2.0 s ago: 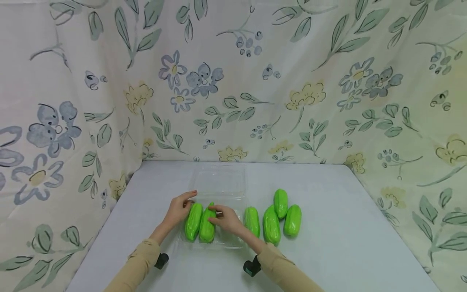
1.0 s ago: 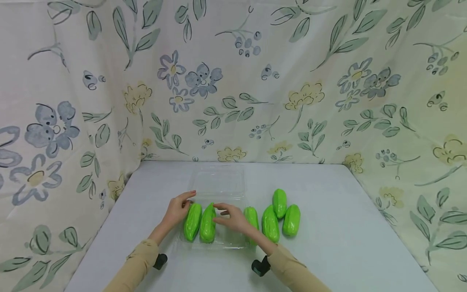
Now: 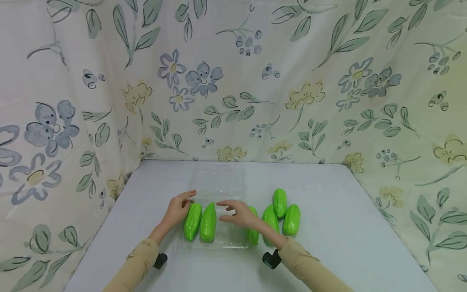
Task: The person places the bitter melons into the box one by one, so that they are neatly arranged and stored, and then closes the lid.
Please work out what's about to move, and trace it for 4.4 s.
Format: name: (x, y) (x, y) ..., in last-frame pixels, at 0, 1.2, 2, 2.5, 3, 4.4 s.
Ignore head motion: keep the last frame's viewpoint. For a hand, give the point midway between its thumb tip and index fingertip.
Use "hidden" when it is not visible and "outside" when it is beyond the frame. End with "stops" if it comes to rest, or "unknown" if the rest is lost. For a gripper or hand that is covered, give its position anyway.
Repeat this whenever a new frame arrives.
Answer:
right hand: (217, 212) (235, 214) (272, 197) (289, 191) (296, 197) (292, 210)

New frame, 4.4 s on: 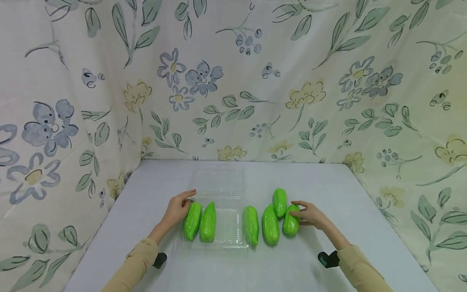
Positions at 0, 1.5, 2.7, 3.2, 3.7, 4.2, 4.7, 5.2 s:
green bitter melon: (291, 220) (291, 220) (292, 209) (288, 203) (278, 203) (268, 204) (258, 206) (252, 209)
right hand: (292, 210) (292, 210) (296, 199) (294, 193) (283, 193) (272, 193) (262, 195) (255, 198)

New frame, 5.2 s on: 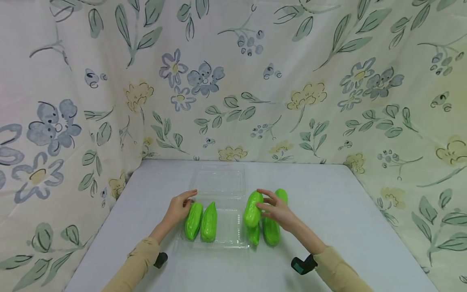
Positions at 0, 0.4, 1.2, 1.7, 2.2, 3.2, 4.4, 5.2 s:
green bitter melon: (253, 209) (245, 211) (232, 213) (227, 218) (224, 221) (222, 223) stops
right hand: (256, 199) (248, 200) (234, 202) (228, 207) (224, 212) (221, 214) stops

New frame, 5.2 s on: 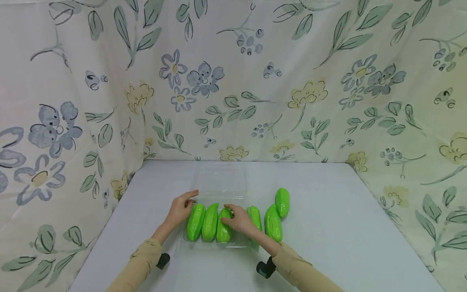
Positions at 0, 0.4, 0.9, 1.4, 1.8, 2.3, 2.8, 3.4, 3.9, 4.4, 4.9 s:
right hand: (222, 214) (223, 213) (222, 213) (226, 214) (231, 209) (243, 204) (263, 198) (284, 187) (287, 186) (285, 191) (283, 193)

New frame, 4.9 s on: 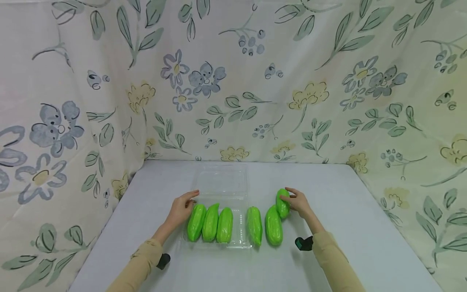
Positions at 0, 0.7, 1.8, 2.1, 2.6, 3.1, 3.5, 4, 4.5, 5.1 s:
green bitter melon: (282, 203) (283, 203) (286, 203) (288, 202) (289, 197) (285, 193) (279, 194) (273, 198) (264, 202) (255, 206)
right hand: (284, 194) (284, 194) (288, 194) (290, 193) (292, 187) (290, 183) (283, 184) (277, 187) (268, 191) (258, 195)

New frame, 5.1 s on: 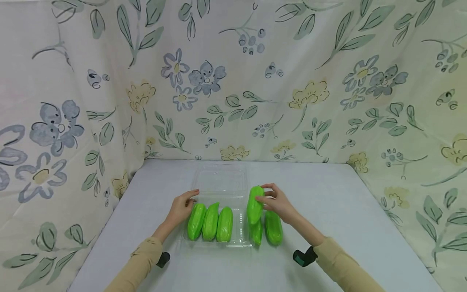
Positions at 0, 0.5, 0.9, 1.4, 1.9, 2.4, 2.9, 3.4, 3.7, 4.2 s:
green bitter melon: (255, 205) (248, 210) (242, 215) (240, 218) (238, 219) stops
right hand: (258, 194) (250, 199) (244, 203) (241, 205) (239, 207) (235, 216) (235, 216) (238, 213) stops

